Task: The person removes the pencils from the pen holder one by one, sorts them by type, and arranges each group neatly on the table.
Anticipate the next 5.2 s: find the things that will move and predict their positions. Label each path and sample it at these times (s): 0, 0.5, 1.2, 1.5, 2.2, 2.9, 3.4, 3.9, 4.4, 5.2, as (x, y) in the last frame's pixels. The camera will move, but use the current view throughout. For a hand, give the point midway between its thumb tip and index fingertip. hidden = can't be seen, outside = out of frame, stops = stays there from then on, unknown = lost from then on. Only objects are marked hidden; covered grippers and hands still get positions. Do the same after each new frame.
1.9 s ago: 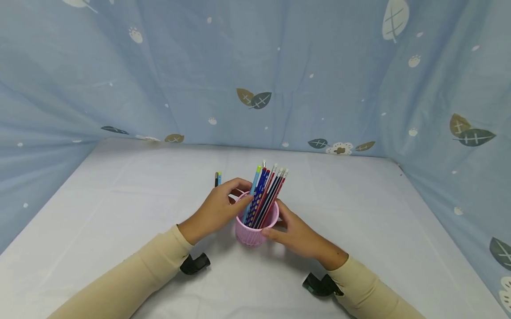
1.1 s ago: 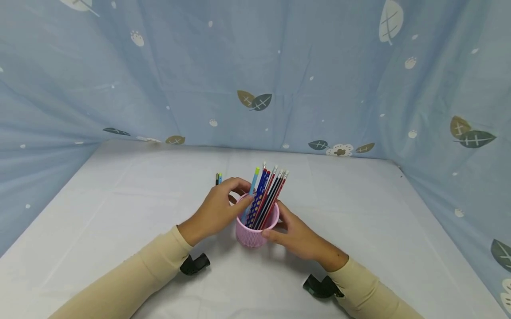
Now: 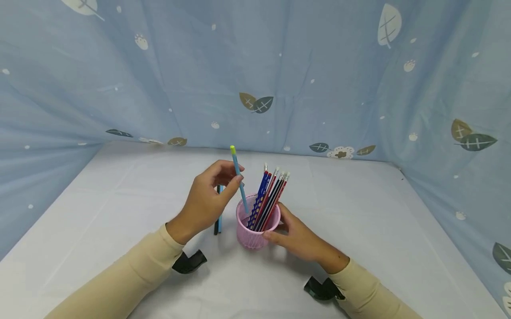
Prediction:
light blue pencil with green eraser: (240, 181) (227, 169) (218, 163) (220, 165) (219, 170) (218, 179) (217, 181) (217, 188) (214, 190) (212, 195)
left hand: (239, 175) (226, 163) (217, 157) (218, 158) (218, 161) (218, 167) (217, 169) (218, 174) (215, 175) (211, 182)

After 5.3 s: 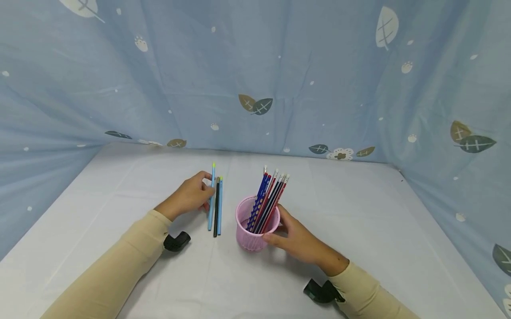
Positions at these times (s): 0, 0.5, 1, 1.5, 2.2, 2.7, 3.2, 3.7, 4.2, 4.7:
light blue pencil with green eraser: (212, 197) (212, 202) (212, 204) (211, 205) (215, 186) stops
left hand: (211, 184) (211, 190) (211, 189) (212, 190) (213, 186) (223, 178) (241, 185) (250, 193) (254, 196) (256, 198)

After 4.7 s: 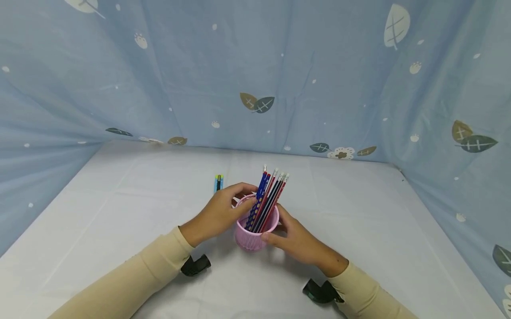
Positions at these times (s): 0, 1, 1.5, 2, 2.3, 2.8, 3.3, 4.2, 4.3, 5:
dark blue patterned pencil: (255, 200) (255, 200) (255, 201) (254, 201) (252, 200) (247, 191) (238, 180) (219, 169) (217, 168) (217, 177)
left hand: (256, 197) (256, 199) (256, 202) (254, 202) (253, 199) (249, 189) (237, 174) (213, 152) (212, 151) (214, 161)

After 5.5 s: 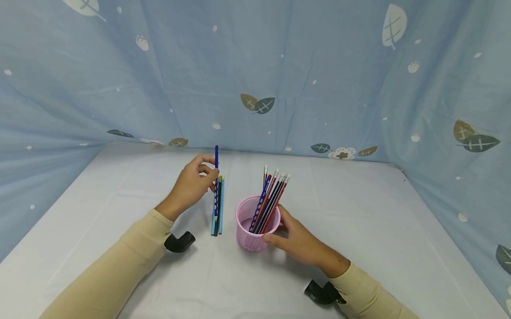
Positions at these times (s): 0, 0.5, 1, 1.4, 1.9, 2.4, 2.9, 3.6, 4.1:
dark blue patterned pencil: (216, 183) (216, 185) (216, 186) (216, 187) (216, 187) (213, 189) (211, 198) (209, 204) (210, 204)
left hand: (215, 166) (215, 169) (216, 170) (216, 170) (214, 171) (213, 173) (212, 181) (209, 189) (211, 190)

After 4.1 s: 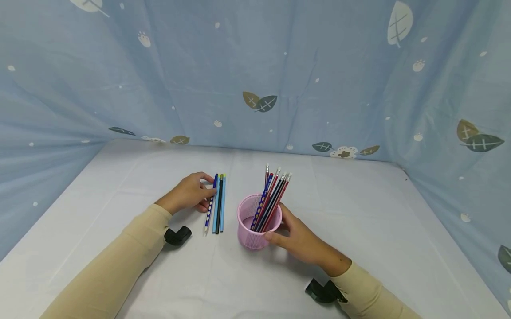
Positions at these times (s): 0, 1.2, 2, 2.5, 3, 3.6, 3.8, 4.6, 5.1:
dark blue patterned pencil: (212, 202) (216, 187) stops
left hand: (212, 188) (228, 175) (256, 195) (259, 198) (261, 199) (261, 204) (260, 206) (259, 205) (256, 198)

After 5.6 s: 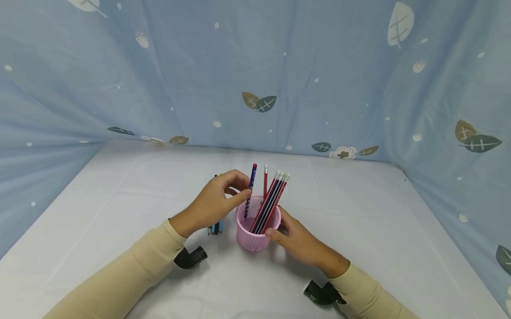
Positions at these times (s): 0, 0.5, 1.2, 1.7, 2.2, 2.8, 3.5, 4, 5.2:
dark blue patterned pencil: (250, 191) (243, 182) (224, 164) (213, 163) (210, 172) (207, 188) (207, 197) (208, 200) (208, 228)
left hand: (250, 192) (243, 180) (220, 154) (209, 150) (206, 155) (206, 171) (206, 182) (208, 184) (247, 182)

